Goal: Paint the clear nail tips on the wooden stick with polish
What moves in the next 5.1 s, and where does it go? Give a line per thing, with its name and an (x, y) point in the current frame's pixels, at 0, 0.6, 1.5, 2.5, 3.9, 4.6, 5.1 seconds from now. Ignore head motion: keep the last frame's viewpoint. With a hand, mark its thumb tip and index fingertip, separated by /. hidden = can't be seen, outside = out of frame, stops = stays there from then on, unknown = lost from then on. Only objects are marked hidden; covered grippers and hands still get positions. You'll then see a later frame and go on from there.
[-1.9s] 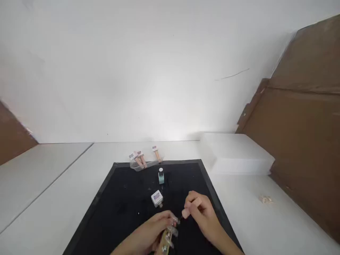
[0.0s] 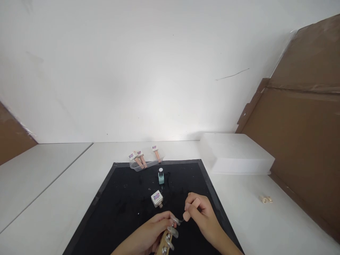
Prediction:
pink nail polish brush cap: (191, 210) (191, 208) (191, 208) (189, 208) (188, 212) (187, 204) (190, 207)
right hand: (187, 204)/(190, 218) (186, 201)/(189, 216) (187, 201)/(190, 215) (186, 201)/(186, 214) (183, 206)/(185, 219) (185, 194)/(183, 203) (184, 200)/(187, 208)

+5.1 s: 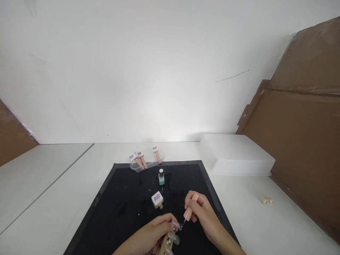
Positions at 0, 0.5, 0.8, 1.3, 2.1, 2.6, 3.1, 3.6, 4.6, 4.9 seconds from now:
wooden stick with clear nail tips: (168, 242) (168, 241) (168, 242) (172, 248) (175, 250) (173, 249) (168, 243) (168, 237) (172, 232) (169, 232)
pink nail polish brush cap: (190, 208) (187, 208) (191, 209) (189, 212) (189, 218) (189, 213) (195, 209) stops
left hand: (177, 225)/(176, 230) (178, 225)/(177, 229) (177, 226)/(176, 230) (180, 239)/(178, 239) (182, 239)/(181, 245) (181, 239)/(180, 243) (176, 222)/(178, 224) (171, 209)/(177, 219) (169, 203)/(173, 213) (167, 203)/(174, 212)
right hand: (185, 200)/(188, 208) (183, 199)/(184, 207) (187, 202)/(189, 209) (184, 202)/(184, 213) (183, 209)/(186, 219) (184, 203)/(184, 213) (189, 198)/(192, 209) stops

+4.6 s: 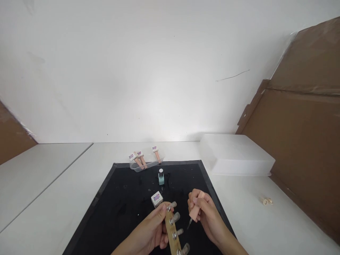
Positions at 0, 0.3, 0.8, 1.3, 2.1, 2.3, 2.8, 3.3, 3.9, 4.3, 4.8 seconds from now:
wooden stick with clear nail tips: (173, 232) (170, 233) (168, 237) stops
left hand: (169, 203)/(173, 213) (167, 203)/(174, 212) (170, 204)/(175, 217) stops
right hand: (191, 197)/(194, 208) (191, 197)/(194, 208) (190, 195)/(192, 206) (190, 196)/(192, 207) (185, 200)/(185, 207) (187, 202)/(189, 208) (186, 203)/(184, 211) (189, 199)/(188, 210) (188, 200)/(191, 209) (188, 200)/(186, 209) (190, 197)/(189, 207)

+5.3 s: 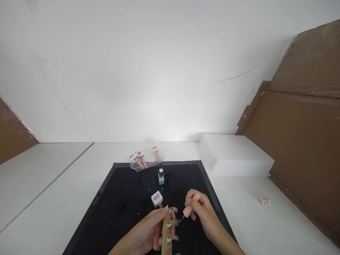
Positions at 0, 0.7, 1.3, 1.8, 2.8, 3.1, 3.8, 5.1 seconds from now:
wooden stick with clear nail tips: (167, 237) (167, 236) (167, 236) (168, 235) (168, 233) (169, 232) (167, 229) (165, 229)
left hand: (170, 202)/(175, 218) (169, 201)/(175, 217) (169, 201)/(175, 217) (169, 201)/(175, 216) (169, 201)/(175, 214) (169, 204)/(175, 214) (168, 201)/(174, 209) (166, 201)/(172, 210)
right hand: (186, 200)/(187, 206) (185, 202)/(186, 210) (185, 203)/(184, 213) (186, 205)/(184, 214) (187, 209)/(184, 215) (185, 210)/(185, 222) (186, 212)/(183, 218) (189, 200)/(188, 213)

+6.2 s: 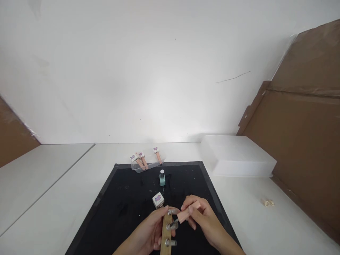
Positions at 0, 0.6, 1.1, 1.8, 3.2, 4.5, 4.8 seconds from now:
right hand: (188, 205)/(182, 212) (185, 202)/(185, 211) (189, 198)/(190, 210) (186, 206)/(188, 218) (187, 212)/(182, 218) (186, 205)/(185, 217) (186, 210)/(182, 218)

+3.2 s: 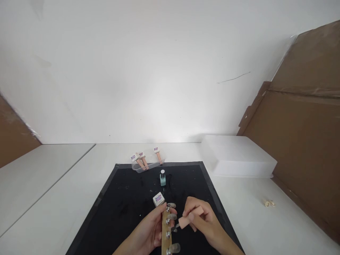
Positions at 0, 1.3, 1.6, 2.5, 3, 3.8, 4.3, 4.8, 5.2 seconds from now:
wooden stick with clear nail tips: (167, 233) (167, 234) (167, 234) (166, 235) (166, 235) (165, 235) (164, 235) (160, 225) (163, 209)
pink nail polish brush cap: (190, 217) (191, 216) (189, 216) (188, 219) (190, 220) (189, 220) (191, 212) (186, 200) (189, 194)
left hand: (168, 203)/(177, 213) (167, 203)/(177, 214) (168, 203)/(177, 213) (168, 204)/(177, 213) (167, 202)/(177, 214) (167, 202)/(176, 215) (167, 202)/(175, 215) (161, 195)/(170, 204) (162, 178)/(171, 184)
right hand: (187, 213)/(183, 219) (187, 206)/(186, 218) (187, 211)/(182, 219) (184, 211)/(182, 221) (183, 211)/(185, 223) (182, 210)/(186, 222) (186, 201)/(187, 212) (183, 187)/(182, 199) (189, 181)/(185, 193)

